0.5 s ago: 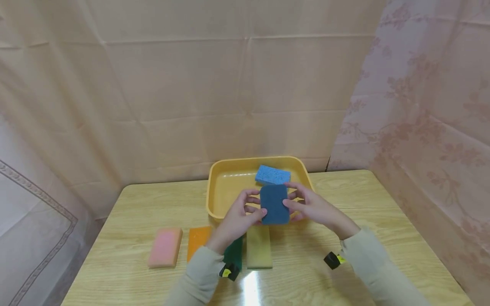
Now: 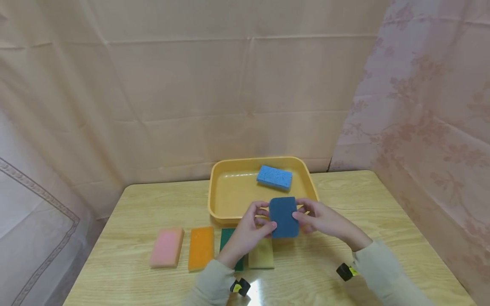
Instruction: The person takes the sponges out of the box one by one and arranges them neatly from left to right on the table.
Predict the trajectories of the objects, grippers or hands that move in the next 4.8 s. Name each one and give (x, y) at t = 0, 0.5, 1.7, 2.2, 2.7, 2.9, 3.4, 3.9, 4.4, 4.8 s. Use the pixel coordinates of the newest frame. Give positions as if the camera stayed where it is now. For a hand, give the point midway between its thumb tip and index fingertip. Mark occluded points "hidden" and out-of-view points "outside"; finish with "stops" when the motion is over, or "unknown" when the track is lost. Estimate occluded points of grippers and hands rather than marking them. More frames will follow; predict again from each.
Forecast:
dark blue scouring sponge: (284, 217) (288, 227) (290, 238) stops
left hand: (273, 213) (280, 222) (282, 233) stops
right hand: (293, 208) (297, 220) (297, 231) (298, 235) (298, 236) (298, 236) (298, 237) (298, 236) stops

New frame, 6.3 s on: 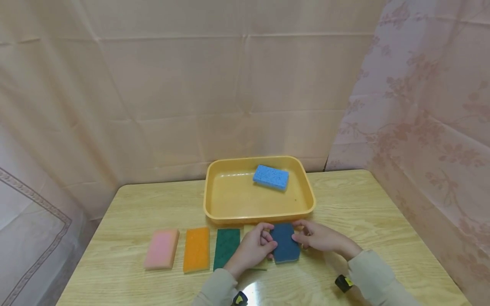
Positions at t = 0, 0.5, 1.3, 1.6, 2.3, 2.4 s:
left hand: (277, 235) (278, 231) (278, 207) (278, 195) (270, 180) (268, 179)
right hand: (293, 231) (293, 223) (287, 189) (285, 177) (281, 166) (281, 166)

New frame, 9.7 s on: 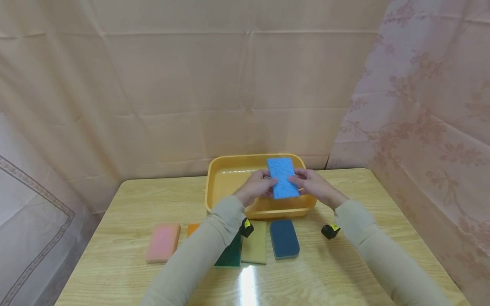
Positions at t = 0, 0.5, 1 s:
bright blue porous sponge: (283, 178) (289, 180) (295, 185)
left hand: (277, 178) (283, 181) (289, 185)
right hand: (290, 175) (295, 177) (301, 180)

